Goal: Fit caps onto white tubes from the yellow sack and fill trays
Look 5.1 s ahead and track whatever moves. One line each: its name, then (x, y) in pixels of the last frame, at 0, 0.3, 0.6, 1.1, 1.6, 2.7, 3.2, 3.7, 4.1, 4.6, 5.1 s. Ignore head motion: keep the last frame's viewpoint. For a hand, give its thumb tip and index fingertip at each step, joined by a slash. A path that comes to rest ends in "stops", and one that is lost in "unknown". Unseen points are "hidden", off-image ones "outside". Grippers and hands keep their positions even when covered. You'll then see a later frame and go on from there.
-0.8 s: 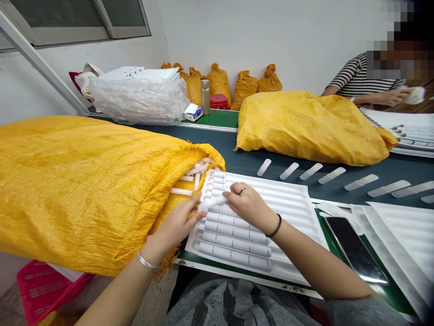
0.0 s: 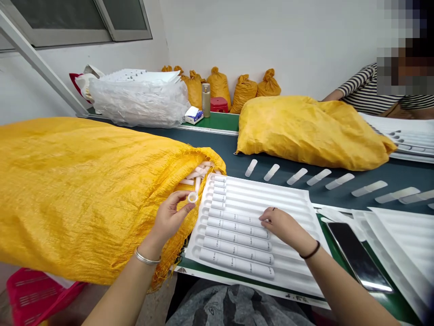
white inner tube: (193, 197) (198, 204) (218, 213) (216, 219) (214, 221) hidden hidden hidden hidden hidden hidden
white printed tube cap: (258, 222) (267, 220) (258, 225) (252, 221) (237, 222) (282, 177) stops
white inner tube: hidden hidden hidden hidden hidden (217, 207) (223, 217) (214, 215) (210, 218) hidden hidden
white printed tube cap: hidden hidden hidden hidden hidden (332, 252) hidden hidden hidden (249, 170) (265, 175)
left hand: (194, 204)/(192, 195) (205, 209)/(187, 184) (217, 213)/(208, 202) (217, 228)/(219, 213) (218, 228)/(221, 212) (213, 216)/(218, 204) (217, 225)/(227, 209) (211, 221)/(214, 207) (210, 225)/(210, 212) (195, 185)/(198, 174) (197, 182)/(199, 179)
right hand: (265, 222)/(262, 223) (267, 223)/(265, 218) (253, 225)/(248, 212) (253, 220)/(248, 208) (235, 223)/(230, 212) (251, 216)/(249, 208) (255, 223)/(247, 211) (248, 220)/(243, 208) (234, 218)/(230, 206) (239, 171)/(244, 172) (235, 217)/(233, 216)

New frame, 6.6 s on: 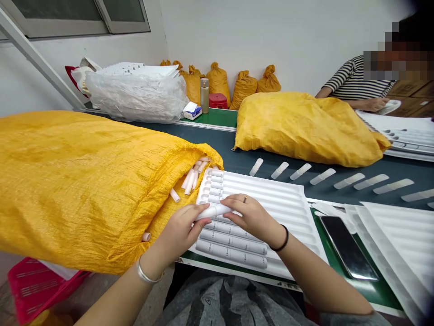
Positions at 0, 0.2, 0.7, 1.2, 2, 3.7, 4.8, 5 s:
white printed tube cap: (222, 208) (229, 169) (240, 159) (283, 168) stops
white inner tube: (175, 196) (174, 195) (179, 189) (175, 186) (200, 197) hidden hidden hidden
white printed tube cap: hidden hidden hidden (216, 174) (221, 189) (261, 159) stops
left hand: (206, 219)/(209, 201) (181, 197)/(183, 185) (181, 191)/(183, 184) (175, 187)/(166, 177) (197, 206)/(201, 192) (194, 182)/(199, 163) (209, 203)/(220, 190) (209, 204)/(212, 186)
right hand: (225, 211)/(221, 202) (231, 178)/(232, 173) (230, 167)/(231, 168) (218, 180)/(216, 174) (228, 194)/(222, 185) (244, 173)/(247, 170) (243, 204)/(234, 193) (243, 201)/(237, 188)

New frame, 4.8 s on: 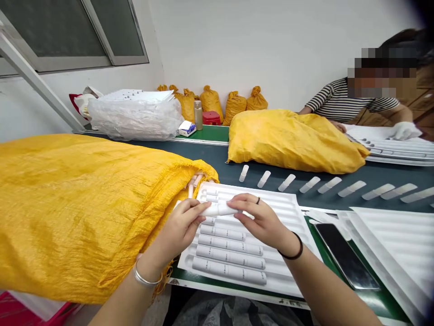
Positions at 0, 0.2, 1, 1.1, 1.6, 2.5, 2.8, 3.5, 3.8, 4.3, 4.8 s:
white printed tube cap: (228, 208) (227, 205) (223, 211) (222, 212) (235, 172) (238, 177) stops
white inner tube: hidden hidden (173, 211) (173, 211) (177, 205) (201, 215) (202, 218) (204, 222) hidden hidden hidden
white printed tube cap: hidden hidden hidden hidden hidden (219, 216) (211, 219) (209, 216) (235, 174) (238, 177) (238, 177)
white inner tube: hidden hidden hidden hidden hidden hidden hidden hidden (189, 190) (187, 195) (202, 216)
white printed tube cap: hidden hidden hidden hidden hidden hidden hidden hidden (221, 233) (223, 232) (229, 211)
left hand: (203, 217)/(213, 204) (203, 217)/(206, 200) (205, 223)/(209, 210) (206, 225)/(211, 212) (178, 205)/(177, 203) (195, 211)/(190, 201) (203, 219)/(199, 212) (204, 225)/(205, 210) (186, 198)/(191, 198) (189, 198)/(188, 191) (205, 219)/(204, 211)
right hand: (235, 216)/(226, 205) (235, 213)/(228, 201) (233, 215)/(227, 206) (232, 217)/(226, 208) (232, 178)/(233, 176) (235, 221)/(230, 210) (237, 218)/(226, 207) (223, 215)/(220, 209) (233, 179)/(235, 178) (228, 233)/(227, 231) (238, 215)/(231, 205)

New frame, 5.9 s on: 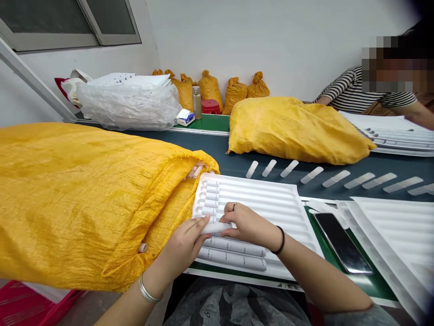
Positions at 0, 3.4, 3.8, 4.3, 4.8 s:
white printed tube cap: (222, 227) (281, 176) stops
white inner tube: hidden hidden (163, 237) (224, 233) (228, 228)
white printed tube cap: hidden (254, 239) (254, 239) (262, 229) (261, 231)
left hand: (205, 235)/(209, 213) (169, 221)/(169, 212) (166, 241)/(164, 236) (224, 241)/(226, 224) (230, 237)/(232, 221)
right hand: (221, 236)/(219, 226) (349, 257)/(347, 251) (301, 233)/(292, 226) (269, 235)/(263, 223) (269, 233)/(259, 223)

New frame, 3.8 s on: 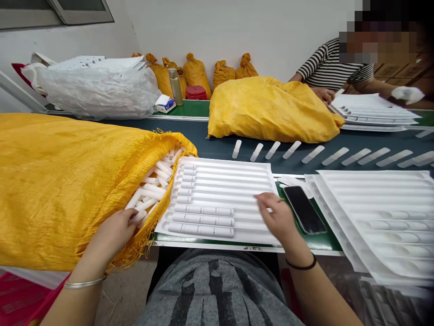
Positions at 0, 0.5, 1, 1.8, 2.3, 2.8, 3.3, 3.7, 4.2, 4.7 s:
white inner tube: (138, 216) (186, 204) (190, 200) (184, 205) (160, 206) (175, 208) hidden hidden hidden hidden
white printed tube cap: (225, 212) (220, 198) (203, 194) (184, 198) (135, 192) (152, 198) (228, 146) (232, 143) stops
white inner tube: hidden hidden hidden hidden hidden hidden hidden (153, 186) (154, 194) (191, 197)
white printed tube cap: hidden hidden hidden hidden hidden hidden (222, 222) (222, 222) (224, 221) (199, 194)
left hand: (141, 219)/(140, 216) (185, 211)/(188, 197) (190, 207)/(194, 194) (181, 213)/(186, 201) (147, 187)/(164, 178) (160, 189)/(172, 180) (132, 198)/(137, 191) (158, 198)/(161, 190) (155, 197)/(156, 187) (189, 206)/(197, 191)
right hand: (261, 202)/(255, 197) (228, 203)/(224, 194) (222, 200)/(212, 191) (201, 205)/(201, 198) (184, 205)/(176, 195) (193, 205)/(191, 197) (231, 153)/(236, 152) (226, 211)/(224, 213) (232, 224)/(228, 225) (214, 202)/(206, 192)

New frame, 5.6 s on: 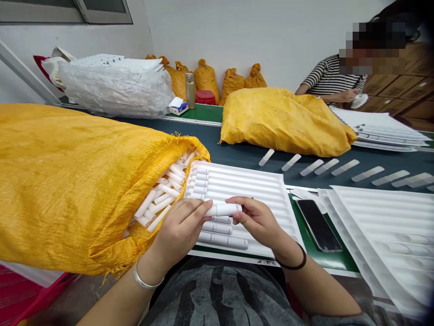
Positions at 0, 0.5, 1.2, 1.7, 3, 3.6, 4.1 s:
white printed tube cap: (229, 209) (236, 171) (264, 157) stops
white inner tube: hidden (163, 198) (176, 197) (206, 201) (204, 210) (205, 220) hidden
white printed tube cap: hidden (223, 219) (223, 218) (227, 199) (220, 209) (216, 217) (247, 155)
left hand: (205, 218)/(218, 203) (164, 201)/(163, 191) (174, 201)/(176, 189) (201, 209)/(206, 194) (196, 219)/(208, 203) (200, 228)/(208, 209) (173, 195)/(174, 190)
right hand: (233, 214)/(225, 203) (234, 175)/(234, 170) (231, 222)/(232, 223) (235, 206)/(231, 196) (227, 211)/(219, 203) (219, 216)/(212, 217) (242, 159)/(245, 159)

